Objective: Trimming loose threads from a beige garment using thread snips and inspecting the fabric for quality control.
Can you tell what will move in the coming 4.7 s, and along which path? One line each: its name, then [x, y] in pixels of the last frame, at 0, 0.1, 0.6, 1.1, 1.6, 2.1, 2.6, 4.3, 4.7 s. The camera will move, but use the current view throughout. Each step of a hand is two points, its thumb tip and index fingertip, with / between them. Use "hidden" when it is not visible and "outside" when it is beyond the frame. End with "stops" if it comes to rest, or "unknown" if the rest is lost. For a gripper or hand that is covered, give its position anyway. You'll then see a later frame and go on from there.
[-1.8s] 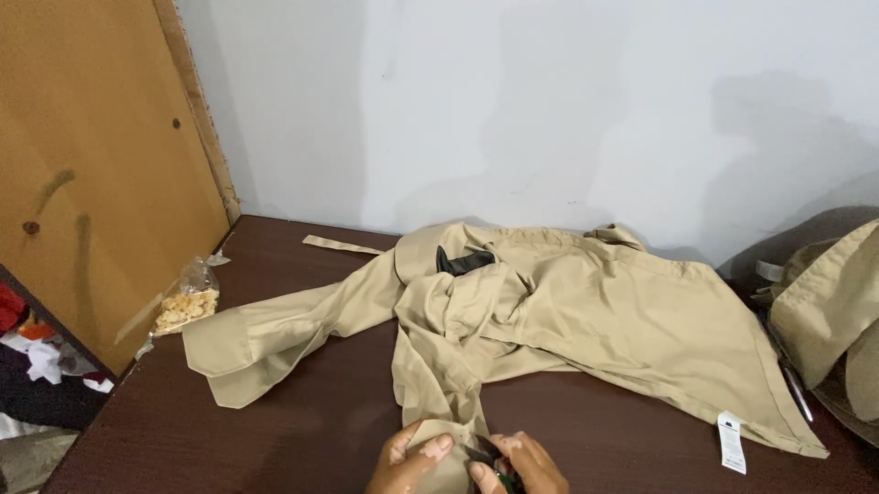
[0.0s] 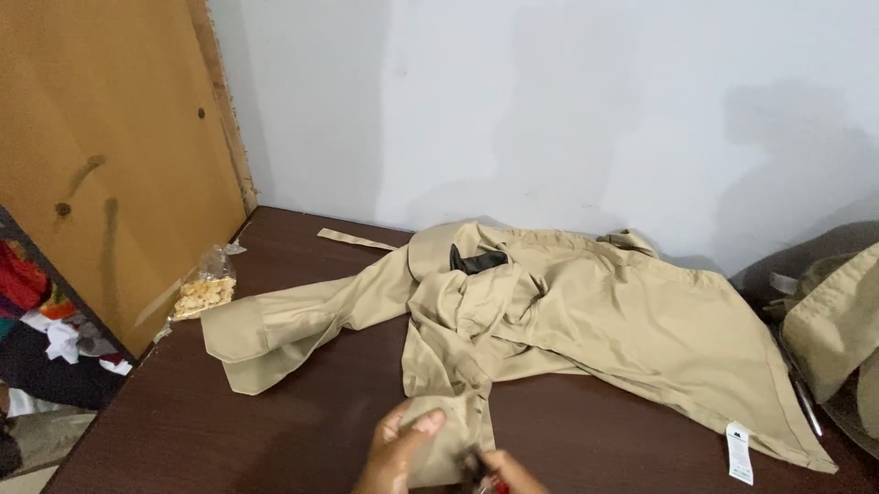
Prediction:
black and red thread snips: hidden [496, 457] [510, 452] [512, 448] [526, 483] [510, 493] [512, 460] [553, 484] [526, 479]
left hand: [438, 412]/[440, 407] [448, 418]/[449, 418] [470, 435]/[477, 432] [469, 438]/[472, 433] [487, 456]/[488, 453] [483, 451]/[481, 446] [460, 430]/[460, 423] [471, 441]/[478, 435] [471, 440]/[478, 436]

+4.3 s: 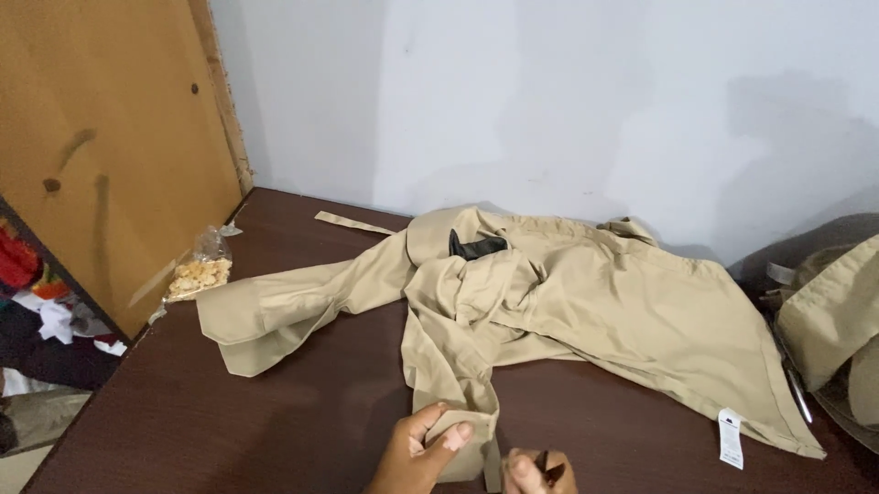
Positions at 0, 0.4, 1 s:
black and red thread snips: [548, 469] [521, 464] [527, 445]
left hand: [468, 426]/[474, 420] [468, 425]/[475, 421] [477, 451]/[487, 442]
right hand: [507, 453]/[526, 487] [487, 447]/[500, 454] [516, 413]/[504, 470]

